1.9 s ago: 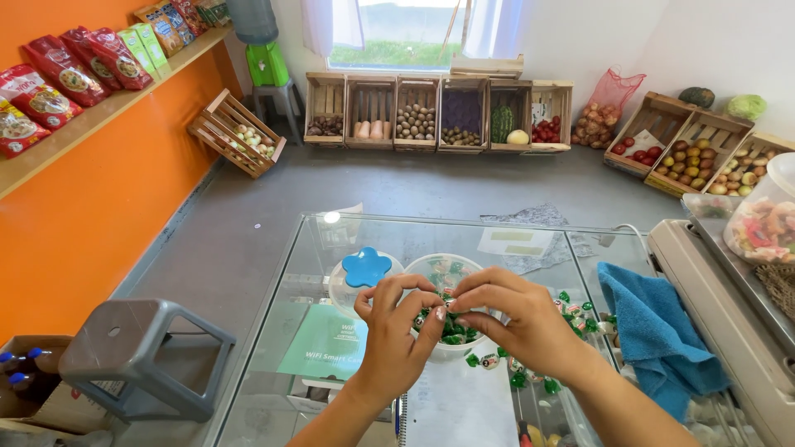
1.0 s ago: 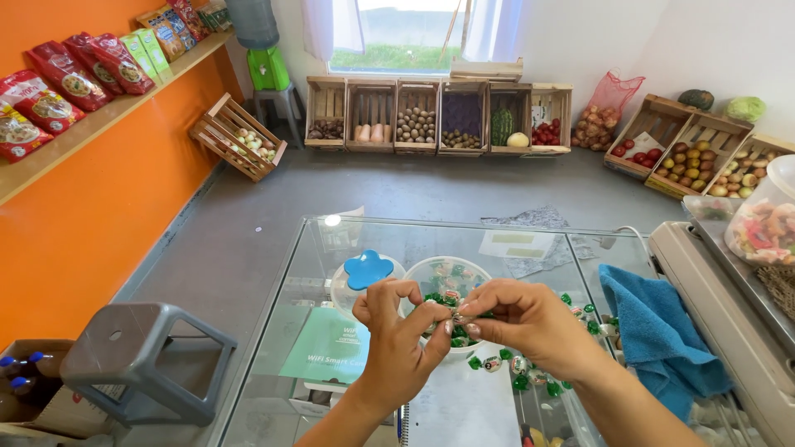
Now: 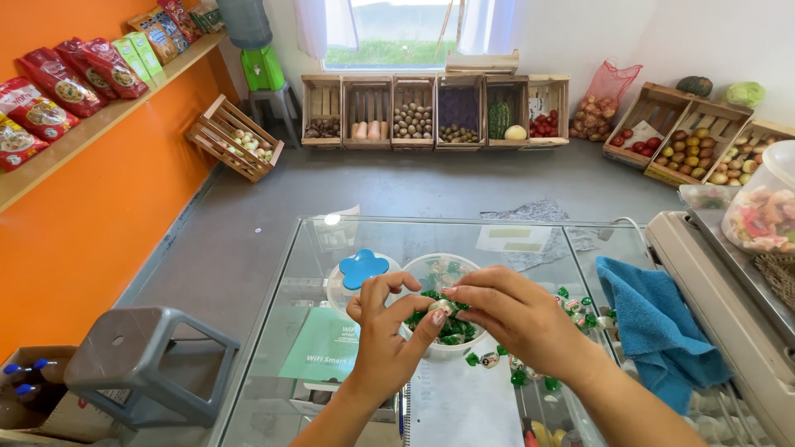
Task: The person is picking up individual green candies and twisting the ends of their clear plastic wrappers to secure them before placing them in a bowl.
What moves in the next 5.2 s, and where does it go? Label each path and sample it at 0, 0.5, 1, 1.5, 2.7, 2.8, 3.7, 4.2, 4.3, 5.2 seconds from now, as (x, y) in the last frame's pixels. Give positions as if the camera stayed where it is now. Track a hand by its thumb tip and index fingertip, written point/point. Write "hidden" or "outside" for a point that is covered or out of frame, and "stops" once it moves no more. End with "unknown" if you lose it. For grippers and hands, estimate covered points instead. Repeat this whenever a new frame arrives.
green wrapped candy: hidden hidden (523, 315) (522, 316) (453, 317) (455, 315) (450, 319) hidden hidden hidden
left hand: (440, 311)/(443, 313) (439, 310)/(439, 308) (423, 301)/(423, 279) (429, 301)/(433, 289) (433, 308)/(437, 326) (442, 313)/(444, 312) (436, 319)/(445, 319) (444, 313)/(447, 300) (440, 310)/(447, 303) (455, 322)/(450, 301)
right hand: (462, 314)/(449, 292) (462, 308)/(460, 314) (501, 267)/(490, 261) (539, 326)/(520, 314) (454, 301)/(478, 332) (457, 301)/(476, 334) (463, 319)/(478, 332) (522, 286)/(525, 294) (539, 314)/(534, 305) (511, 307)/(503, 285)

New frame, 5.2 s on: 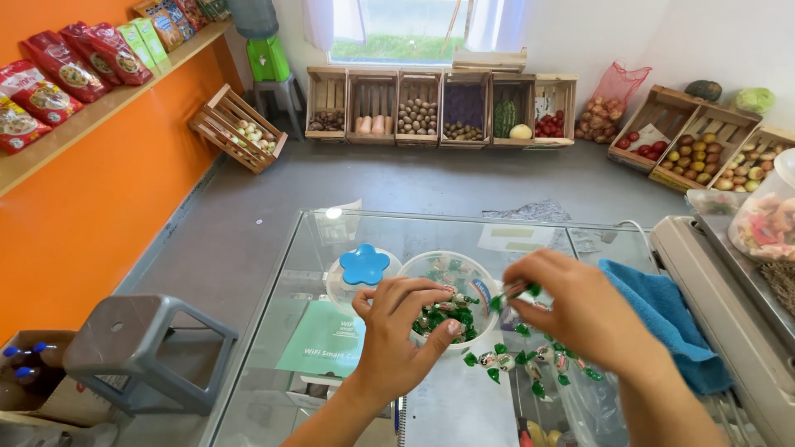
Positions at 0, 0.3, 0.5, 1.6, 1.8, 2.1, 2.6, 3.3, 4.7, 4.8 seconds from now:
green wrapped candy: (514, 292) (463, 308) (467, 315) (451, 316) (448, 311) (455, 309) hidden hidden hidden hidden
green wrapped candy: hidden hidden hidden hidden hidden hidden (538, 324) (536, 316) (453, 325) (449, 323)
left hand: (457, 320)/(453, 299) (465, 334)/(459, 316) (448, 313)/(453, 314) (443, 312)/(451, 319) (446, 319)/(444, 315) (448, 310)/(444, 307) (432, 302)/(437, 302) (434, 306)/(440, 308) (453, 330)/(428, 303) (450, 332)/(432, 307)
right hand: (514, 306)/(506, 284) (470, 318)/(465, 302) (459, 336)/(457, 308) (456, 321)/(445, 301) (475, 310)/(465, 304) (469, 306)/(469, 308) (536, 294)/(535, 301) (552, 311)/(552, 314) (462, 321)/(464, 333) (458, 328)/(455, 332)

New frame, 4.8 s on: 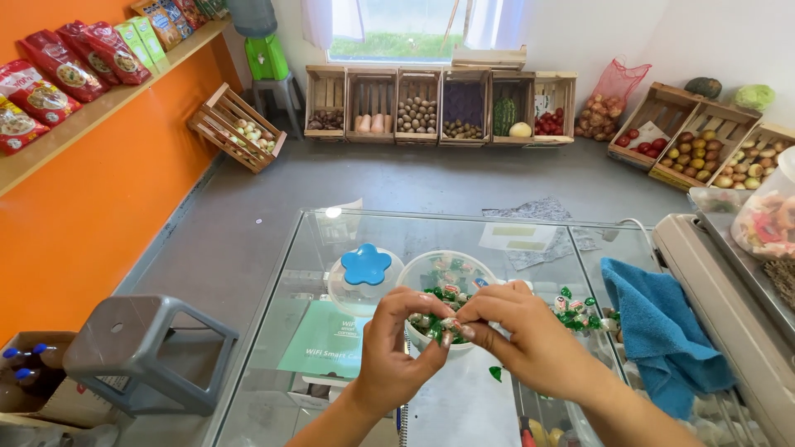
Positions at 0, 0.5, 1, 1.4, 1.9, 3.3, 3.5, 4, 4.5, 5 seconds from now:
green wrapped candy: (451, 324) (453, 314) (450, 317) (462, 317) (481, 276) hidden hidden hidden hidden hidden
green wrapped candy: hidden hidden hidden hidden hidden (519, 297) (467, 307) (448, 321) (449, 315) hidden
left hand: (451, 333)/(433, 308) (447, 330)/(446, 302) (447, 328)/(444, 309) (451, 312)/(456, 328) (426, 297)/(436, 288) (451, 327)/(451, 307) (460, 333)/(451, 314) (436, 316)/(441, 337) (455, 321)/(447, 318) (426, 294)/(410, 265)
right hand: (459, 329)/(457, 333) (467, 337)/(453, 310) (469, 317)/(469, 316) (468, 307)/(479, 328) (473, 277)/(478, 281) (514, 316)/(513, 287) (467, 322)/(465, 301) (451, 334)/(460, 335) (472, 315)/(458, 303) (472, 276)/(456, 267)

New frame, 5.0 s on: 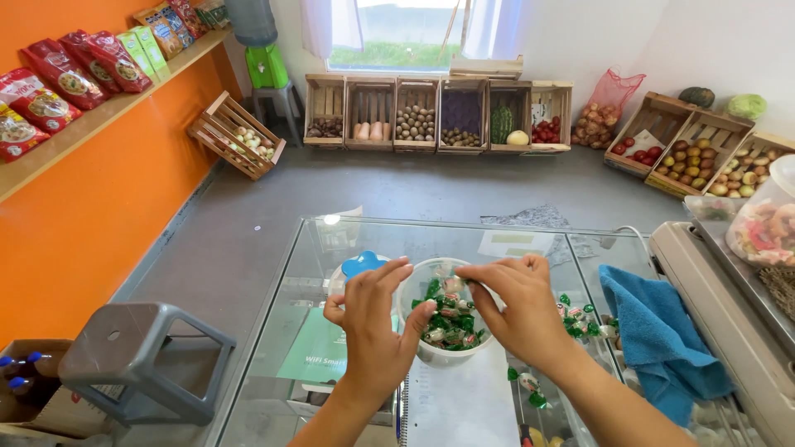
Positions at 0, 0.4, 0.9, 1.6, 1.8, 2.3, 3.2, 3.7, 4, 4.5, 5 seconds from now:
green wrapped candy: hidden (540, 329) (536, 327) (462, 332) (465, 339) (454, 325) (452, 305) hidden hidden hidden hidden
green wrapped candy: hidden hidden hidden hidden hidden hidden hidden (563, 312) (553, 313) (526, 306) (473, 342)
left hand: (427, 302)/(412, 273) (431, 306)/(432, 289) (441, 315)/(448, 300) (435, 321)/(442, 332) (437, 322)/(441, 338) (439, 322)/(447, 336) (423, 311)/(417, 290) (428, 311)/(436, 305) (430, 314)/(440, 312) (443, 325)/(445, 312) (456, 339)/(457, 349)
right hand: (473, 284)/(457, 275) (553, 279)/(540, 262) (529, 340)/(531, 329) (480, 308)/(451, 315) (484, 311)/(458, 328) (473, 336)/(465, 324) (472, 311)/(465, 303) (585, 295)/(571, 280) (546, 319)/(547, 303) (526, 315)/(520, 301) (474, 354)/(468, 328)

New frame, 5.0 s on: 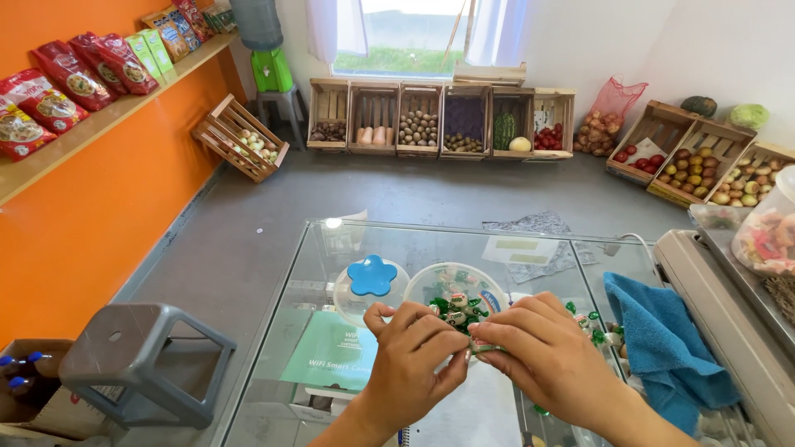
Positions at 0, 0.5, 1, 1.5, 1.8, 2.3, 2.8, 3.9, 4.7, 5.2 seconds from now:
green wrapped candy: hidden hidden hidden hidden hidden (567, 316) (537, 288) (479, 344) hidden hidden
left hand: (462, 342)/(463, 352) (496, 363)/(479, 345) (476, 347)/(470, 346) (438, 318)/(444, 295) (435, 316)/(440, 295) (450, 323)/(451, 302) (476, 333)/(469, 318) (471, 350)/(467, 339) (438, 321)/(446, 296) (451, 317)/(453, 309)
right hand: (480, 357)/(474, 331) (484, 329)/(498, 361) (491, 335)/(495, 356) (484, 311)/(483, 308) (505, 294)/(492, 282) (560, 323)/(562, 307) (534, 292)/(532, 287) (483, 343)/(487, 358) (481, 310)/(481, 306) (590, 316)/(567, 306)

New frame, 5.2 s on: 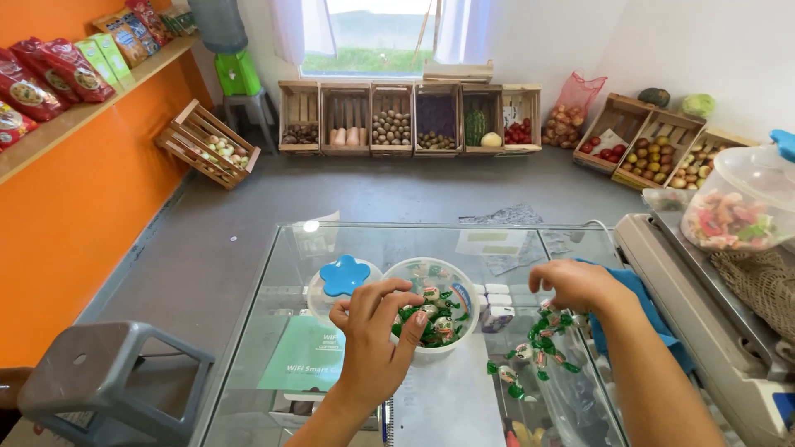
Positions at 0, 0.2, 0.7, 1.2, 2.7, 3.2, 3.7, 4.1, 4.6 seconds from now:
green wrapped candy: (547, 310) (545, 308) (466, 321) (443, 328) (441, 332) hidden hidden hidden hidden
green wrapped candy: hidden hidden hidden hidden hidden hidden (551, 321) (503, 289) (457, 326)
left hand: (419, 311)/(422, 303) (421, 313)/(424, 308) (425, 323)/(434, 326) (430, 329)/(436, 336) (431, 329)/(429, 327) (408, 311)/(409, 290) (407, 311)/(414, 304) (430, 321)/(429, 311) (437, 332)/(440, 329)
right hand: (557, 302)/(535, 294) (548, 308)/(540, 305) (467, 330)/(460, 309) (448, 340)/(444, 319) (455, 329)/(466, 351) (506, 289)/(506, 281) (562, 332)/(548, 315) (506, 302)/(494, 283) (460, 354)/(453, 305)

